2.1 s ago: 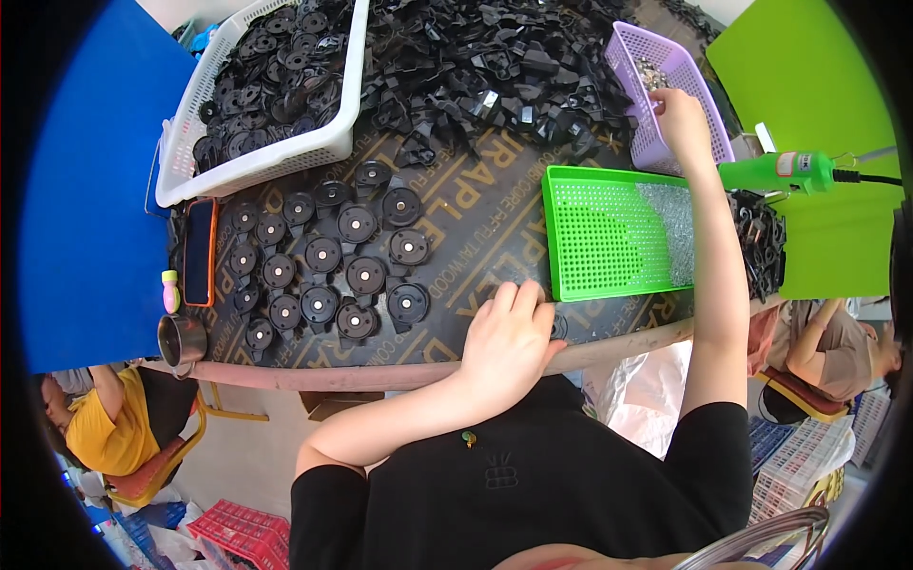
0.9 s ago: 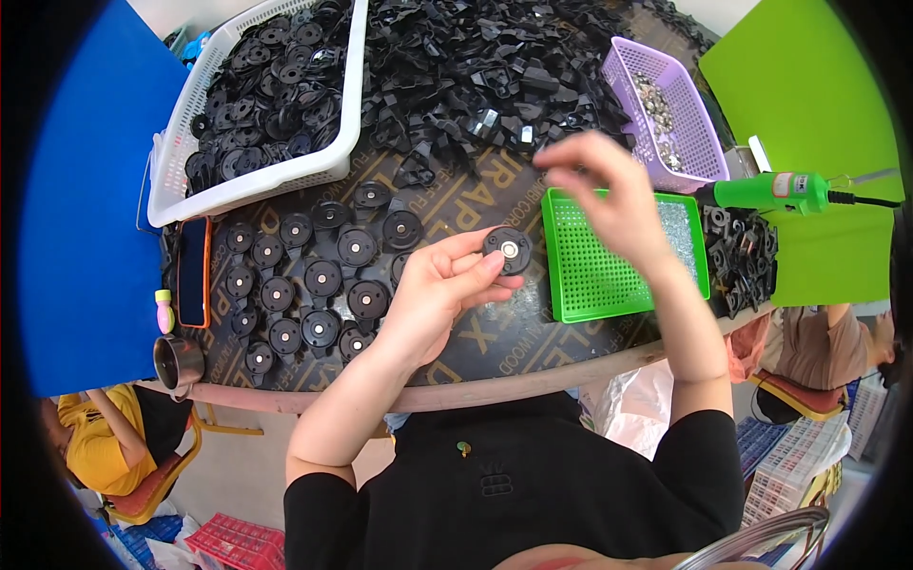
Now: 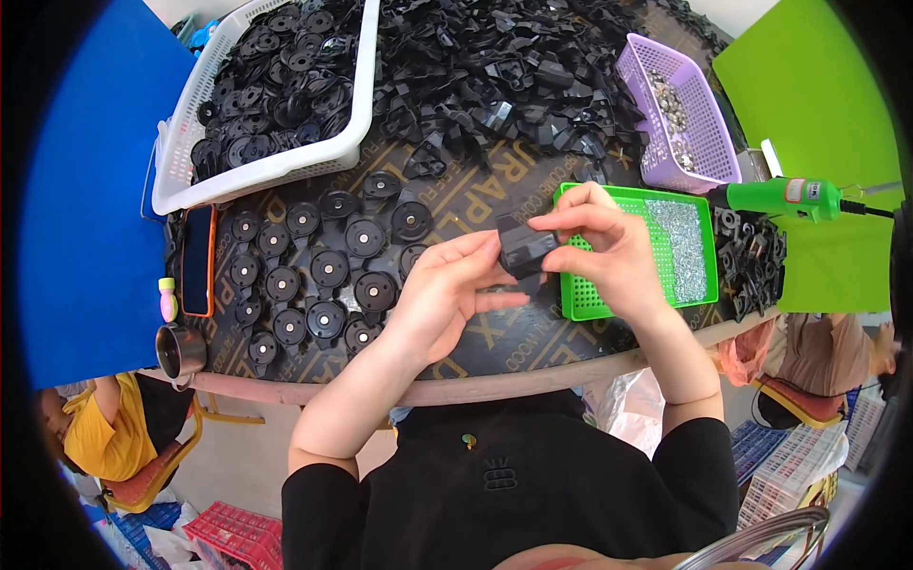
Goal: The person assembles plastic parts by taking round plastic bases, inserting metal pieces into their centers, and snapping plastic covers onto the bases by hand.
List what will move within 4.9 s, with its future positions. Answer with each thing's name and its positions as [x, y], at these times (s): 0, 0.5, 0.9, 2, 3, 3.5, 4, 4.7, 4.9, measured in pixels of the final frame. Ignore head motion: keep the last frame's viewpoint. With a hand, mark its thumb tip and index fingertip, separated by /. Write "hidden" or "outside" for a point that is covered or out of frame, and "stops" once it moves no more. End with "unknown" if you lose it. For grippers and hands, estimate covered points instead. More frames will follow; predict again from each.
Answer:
round black plastic base: [519, 251] [518, 251] [491, 240] [453, 188] stops
handful of round black bases: hidden hidden hidden hidden hidden [277, 51] [643, 267] [620, 282] [620, 282]
small round metal insert: hidden hidden hidden hidden hidden hidden hidden [661, 87] [639, 118]
left hand: [490, 236]/[521, 232] [485, 227]/[521, 238] [473, 267]/[487, 241] [288, 136]/[254, 97] [236, 82]/[210, 96] [284, 19]/[263, 24] [648, 277]/[641, 259] [529, 251]/[557, 209] [535, 237]/[533, 196]
right hand: [544, 260]/[538, 221] [538, 266]/[538, 232] [655, 104]/[669, 79] [644, 117]/[639, 117] [638, 115]/[631, 114] [644, 115]/[635, 113] [649, 114]/[642, 108] [664, 97]/[661, 86] [590, 195]/[593, 173]

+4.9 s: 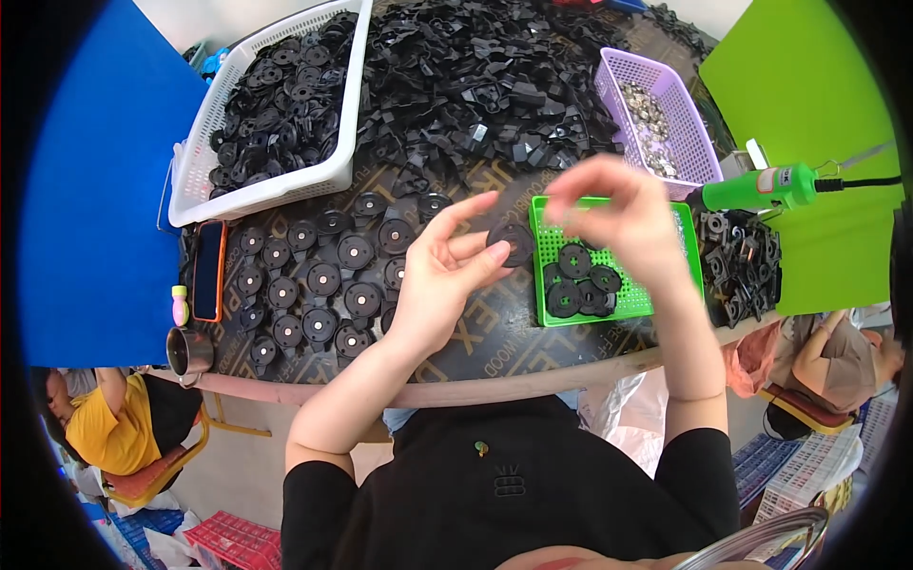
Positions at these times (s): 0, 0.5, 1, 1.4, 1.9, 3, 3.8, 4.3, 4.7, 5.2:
round black plastic base: [511, 245] [508, 256] [512, 284] [516, 271] [513, 265] [499, 257] [450, 249] [439, 244] stops
round black plastic base: [573, 261] [573, 261] [573, 261] [573, 261] [573, 261] [573, 261] [573, 261] [573, 261] [566, 250] [525, 271]
black plastic cover: hidden hidden hidden hidden [524, 159] [502, 254] hidden hidden hidden hidden
small round metal insert: [614, 128] [511, 257] [513, 284] [516, 271] [513, 264] hidden hidden [438, 244] stops
left hand: [505, 245]/[506, 208] [486, 247]/[496, 232] [493, 252]/[517, 255] [496, 253]/[506, 266] [490, 249]/[509, 254] [473, 243]/[496, 244] [435, 276]/[448, 259] [425, 278]/[432, 259] [498, 289]/[511, 266] [527, 269]/[536, 255]
right hand: [557, 204]/[559, 183] [510, 285]/[512, 223] [532, 258]/[502, 152] [513, 138]/[501, 112] [563, 151]/[520, 145] [537, 272]/[500, 234] [733, 372]/[716, 413] [619, 266]/[612, 237] [584, 277]/[570, 253] [660, 146]/[656, 126]

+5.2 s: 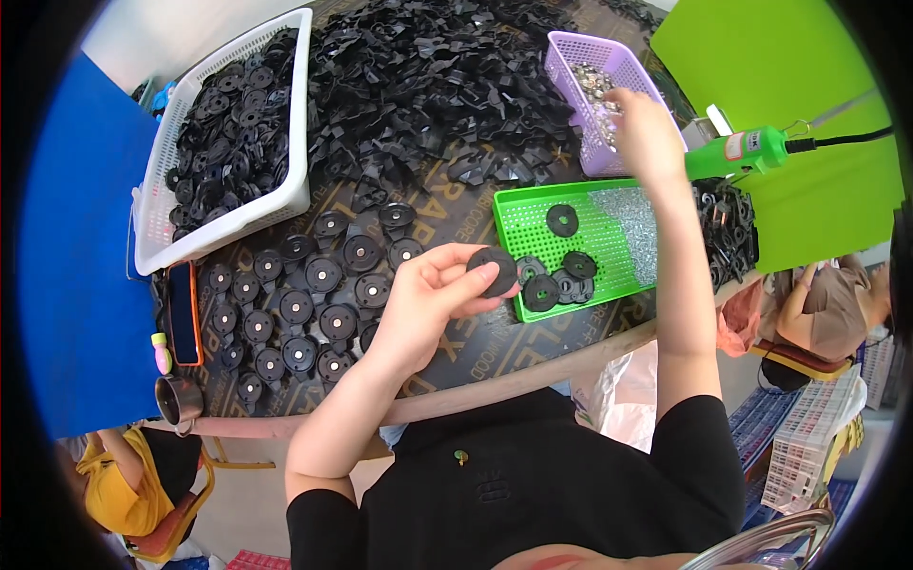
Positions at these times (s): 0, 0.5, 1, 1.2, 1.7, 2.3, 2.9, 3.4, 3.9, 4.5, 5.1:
round black plastic base: [492, 271] [483, 266] [463, 274] [471, 272] [480, 261] [487, 268] [498, 284] [492, 267] stops
black plastic cover: hidden hidden hidden hidden hidden hidden [481, 164] [540, 211] [494, 269] stops
small round metal insert: hidden hidden [604, 101] [594, 116] [556, 166] [482, 265] [493, 281] [488, 265] hidden hidden hidden
left hand: [494, 269]/[500, 253] [453, 249]/[481, 252] [454, 243]/[473, 255] [457, 251]/[481, 238] [456, 252]/[487, 257] [457, 253]/[482, 262] [476, 267]/[498, 274] [466, 255]/[496, 261] [462, 251]/[493, 261] stops
right hand: [613, 123]/[607, 104] [607, 126]/[607, 126] [609, 102]/[615, 101] [540, 181]/[538, 167] [503, 274]/[492, 260] [590, 104]/[596, 92] [486, 171]/[495, 152] [566, 206]/[546, 188] [519, 262]/[505, 247] [522, 273]/[502, 251] [522, 272]/[502, 253]

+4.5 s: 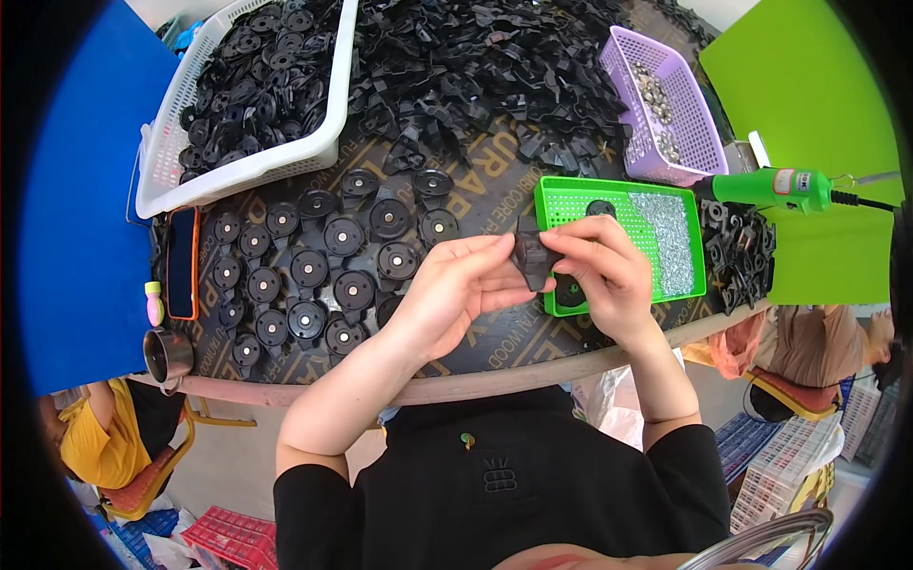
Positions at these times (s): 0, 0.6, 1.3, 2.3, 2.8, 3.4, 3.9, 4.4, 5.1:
round black plastic base: [531, 255] [532, 258] [534, 264] [497, 207] [480, 183] stops
round black plastic base: [601, 211] [601, 211] [601, 211] [601, 211] [571, 223] [519, 243] [508, 243] [496, 243] [496, 238]
small round metal insert: hidden hidden hidden hidden hidden [648, 111] [597, 153] [497, 239] [497, 237]
left hand: [505, 232]/[535, 246] [501, 230]/[530, 248] [515, 230]/[540, 258] [532, 208]/[547, 195] [587, 222]/[602, 206] [496, 249]/[517, 226] [486, 236]/[492, 216] [470, 234]/[486, 223] [460, 229]/[480, 225]
right hand: [561, 265]/[548, 239] [562, 264]/[548, 241] [568, 274]/[554, 253] [641, 124]/[636, 121] [642, 121]/[642, 113] [657, 116]/[653, 108] [556, 221]/[546, 208] [520, 258]/[510, 243] [619, 114]/[601, 87]

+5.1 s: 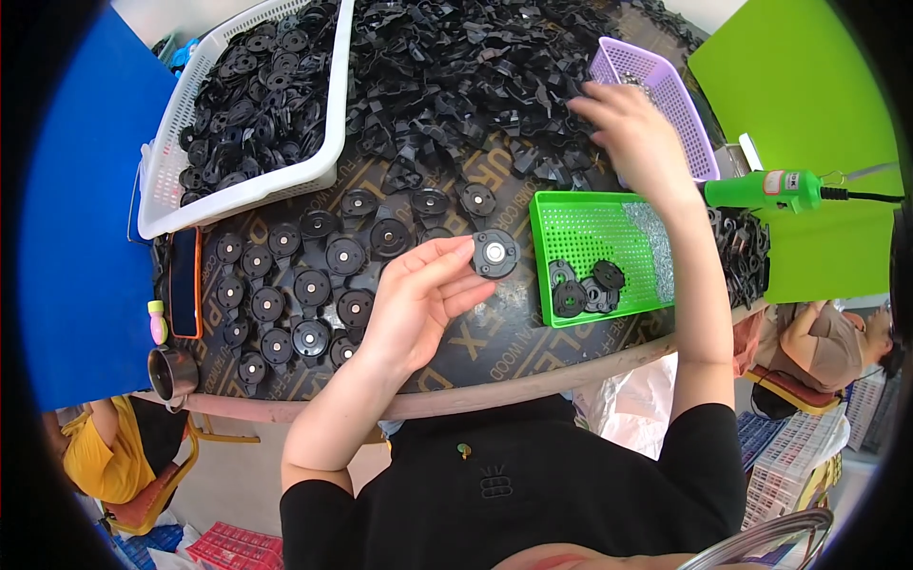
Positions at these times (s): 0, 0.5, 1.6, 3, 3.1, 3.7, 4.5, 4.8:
round black plastic base: [569, 298] [569, 298] [569, 298] [569, 298] [569, 298] [546, 284] [509, 261] [509, 255]
black plastic cover: hidden [555, 155] [500, 261] hidden hidden hidden hidden hidden
left hand: [459, 246]/[478, 242] [459, 247]/[478, 243] [470, 252]/[489, 249] [473, 282]/[482, 265] [473, 282]/[491, 259] [564, 302]/[567, 284] [481, 244]/[496, 252] [476, 233]/[496, 240]
right hand: [611, 125]/[592, 99] [572, 167]/[561, 132] [531, 283]/[522, 256] [630, 116]/[634, 120] [631, 116]/[633, 118] [625, 113]/[622, 111] [611, 109]/[610, 110] [513, 254]/[516, 244]

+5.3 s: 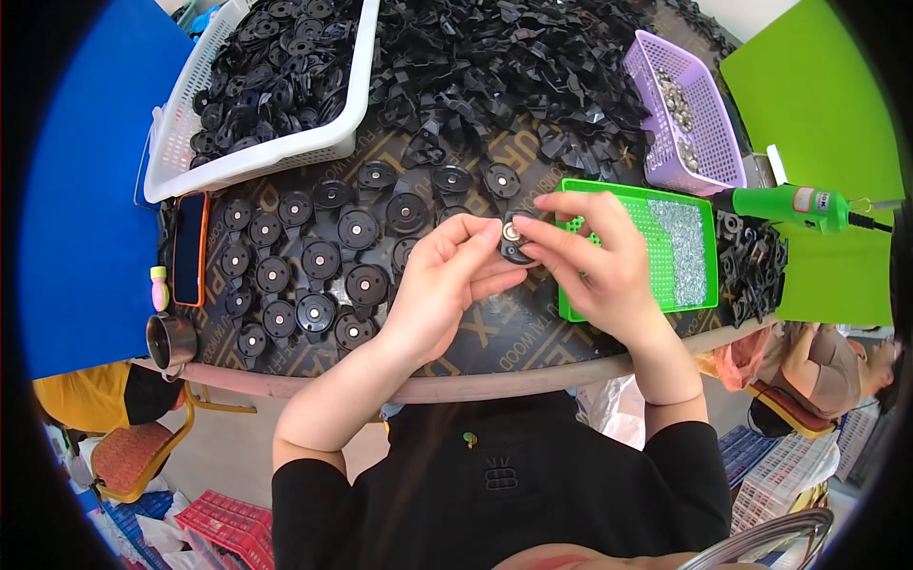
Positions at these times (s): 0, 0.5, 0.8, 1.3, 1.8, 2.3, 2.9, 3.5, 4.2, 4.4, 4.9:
round black plastic base: [521, 239] [528, 248] [517, 240] [518, 242] [523, 247] [523, 246] [523, 257] [454, 275] [469, 282] [465, 286] [459, 293]
round black plastic base: [583, 270] [583, 270] [583, 270] [583, 270] [583, 270] [583, 270] [583, 270] [583, 270] [579, 268] [581, 267] [564, 327]
black plastic cover: hidden hidden hidden hidden [581, 154] [598, 158] [526, 255] [458, 272] hidden hidden hidden
small round metal insert: [511, 231] [516, 236] [519, 240] [519, 240] [524, 245] [524, 243] hidden hidden hidden hidden hidden
small round metal insert: hidden hidden [685, 184] [587, 269] [584, 269] [584, 269] [584, 269] [584, 269] [579, 267] [582, 266] [570, 325]
left hand: [488, 224]/[505, 233] [497, 233]/[513, 242] [485, 226]/[503, 237] [484, 229]/[502, 238] [487, 234]/[508, 240] [489, 233]/[510, 240] [499, 242]/[517, 251] [466, 300]/[448, 252] [450, 331]/[466, 308] [439, 332]/[469, 301] [534, 298]/[552, 285]
right hand: [537, 251]/[528, 223] [544, 258]/[541, 234] [672, 200]/[682, 190] [610, 280]/[604, 266] [586, 170]/[586, 140] [615, 186]/[607, 141] [566, 277]/[542, 250] [589, 299]/[582, 249] [584, 298]/[584, 250] [581, 293]/[580, 247] [589, 349]/[566, 289]

